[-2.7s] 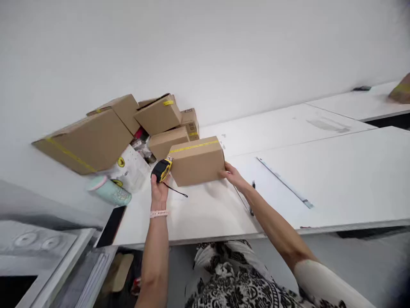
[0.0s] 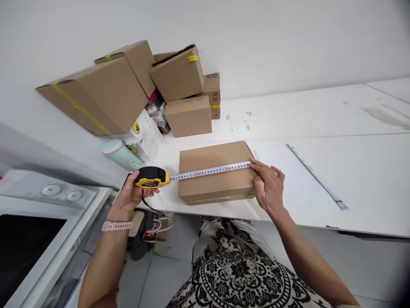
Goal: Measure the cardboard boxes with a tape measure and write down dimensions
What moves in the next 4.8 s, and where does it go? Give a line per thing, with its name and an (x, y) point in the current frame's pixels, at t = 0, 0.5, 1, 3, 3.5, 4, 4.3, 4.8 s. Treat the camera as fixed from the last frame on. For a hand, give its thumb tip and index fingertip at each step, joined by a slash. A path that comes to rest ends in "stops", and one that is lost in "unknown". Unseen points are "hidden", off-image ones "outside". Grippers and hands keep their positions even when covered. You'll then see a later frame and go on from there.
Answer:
cardboard box with yellow tape stripe: (215, 173) (215, 173) (215, 173) (218, 171) (223, 171) (215, 155) stops
yellow and black tape measure: (152, 178) (151, 179) (199, 253) (182, 220) (186, 212) (229, 248) (229, 248) (236, 257)
right hand: (257, 176)/(248, 166) (257, 176)/(247, 167) (260, 123)/(252, 118) (264, 181)/(251, 177) (256, 160)/(258, 145) (244, 121)/(237, 117) (227, 128)/(226, 134) (224, 132)/(228, 134)

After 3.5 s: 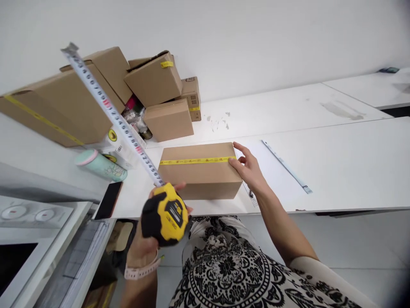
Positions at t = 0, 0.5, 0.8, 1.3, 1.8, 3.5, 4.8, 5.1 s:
cardboard box with yellow tape stripe: (200, 171) (192, 155) stops
yellow and black tape measure: (165, 216) (204, 244) (208, 244) (214, 252) (208, 236) (211, 196) stops
black and clear pen: (250, 192) (250, 192) (250, 192) (250, 192) (250, 192) (282, 182) (289, 192) (288, 192)
left hand: (156, 230)/(162, 186) (187, 236)/(215, 225) (195, 236)/(220, 229) (202, 246)/(226, 226) (214, 262)/(207, 208) (257, 223)/(262, 207) (256, 213)/(263, 205) (256, 214)/(263, 206)
right hand: (229, 158)/(231, 143) (216, 122)/(211, 119) (203, 130)/(203, 135) (201, 134)/(204, 135) (222, 105)/(222, 107) (286, 173)/(268, 172) (260, 188)/(263, 190) (259, 189)/(266, 193)

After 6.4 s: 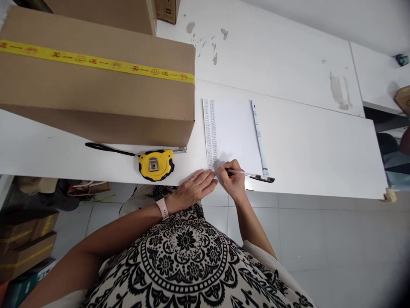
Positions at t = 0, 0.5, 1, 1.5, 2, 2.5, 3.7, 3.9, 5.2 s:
black and clear pen: (247, 175) (246, 174) (246, 174) (248, 177) (248, 176) (249, 175) (251, 175) (251, 176) (278, 199)

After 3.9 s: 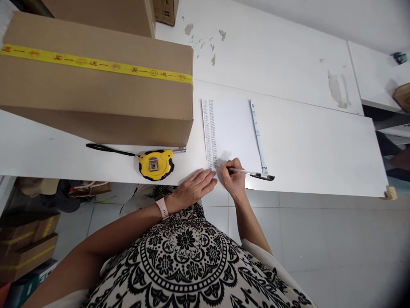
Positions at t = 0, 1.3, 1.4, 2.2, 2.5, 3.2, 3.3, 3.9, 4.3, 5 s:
yellow and black tape measure: (156, 165) (156, 165) (156, 165) (156, 165) (156, 165) (156, 165) (156, 165) (155, 162) (155, 167) (130, 177)
black and clear pen: (248, 173) (280, 201) (279, 202) (263, 171) (263, 171) (263, 171) (264, 172) (223, 162) stops
left hand: (208, 186)/(215, 180) (212, 191)/(219, 180) (211, 188)/(218, 179) (209, 186)/(218, 179) (210, 186)/(218, 178) (210, 185)/(218, 178) (210, 186)/(218, 179) (177, 180)/(177, 168) (161, 180)/(148, 153) (136, 201)/(113, 152)
right hand: (221, 165)/(227, 170) (224, 162)/(225, 163) (223, 162)/(227, 165) (222, 163)/(227, 170) (222, 163)/(227, 170) (221, 163)/(228, 170) (223, 163)/(228, 170) (237, 153)/(234, 139) (202, 160)/(198, 152) (167, 172)/(168, 167)

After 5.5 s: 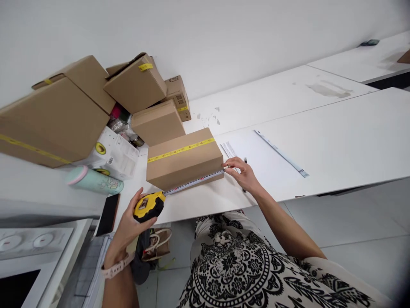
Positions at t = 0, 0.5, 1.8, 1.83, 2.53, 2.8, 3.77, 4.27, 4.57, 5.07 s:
cardboard box with yellow tape stripe: (184, 159) (184, 159) (201, 184) (201, 184) (183, 168) stops
yellow and black tape measure: (149, 206) (154, 196) (143, 180) (144, 180) (130, 188) (131, 189) (182, 233) (173, 228) (175, 232) (169, 232)
left hand: (157, 214)/(144, 188) (155, 203)/(155, 184) (145, 170)/(146, 164) (146, 171)/(148, 165) (130, 181)/(137, 180) (130, 185)/(137, 180) (179, 221)/(194, 224) (176, 215)/(183, 227) (176, 217)/(184, 227) (168, 224)/(174, 218)
right hand: (227, 168)/(224, 166) (223, 164)/(221, 161) (227, 175)/(226, 156) (228, 174)/(226, 157) (230, 174)/(225, 164) (232, 174)/(227, 159) (215, 126)/(209, 124) unknown

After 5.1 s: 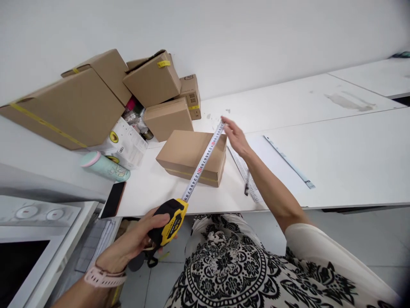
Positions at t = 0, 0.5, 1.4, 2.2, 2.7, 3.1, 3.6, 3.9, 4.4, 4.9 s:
yellow and black tape measure: (168, 222) (158, 173) (192, 230) (223, 251) (229, 224) (209, 204) (219, 206) (220, 206) (218, 207) (194, 190)
left hand: (169, 212)/(175, 209) (160, 175)/(161, 165) (186, 210)/(207, 216) (218, 231)/(236, 235) (222, 205)/(234, 203) (206, 186)/(221, 192) (213, 186)/(216, 176) (216, 187)/(215, 173) (216, 193)/(216, 178) (203, 206)/(181, 162)
right hand: (225, 125)/(221, 118) (227, 176)/(225, 165) (227, 142)/(228, 131) (205, 126)/(204, 133) (206, 128)/(206, 137) (207, 128)/(208, 137) (206, 128)/(209, 139) (206, 128)/(209, 138) (210, 125)/(209, 137) (237, 172)/(226, 159)

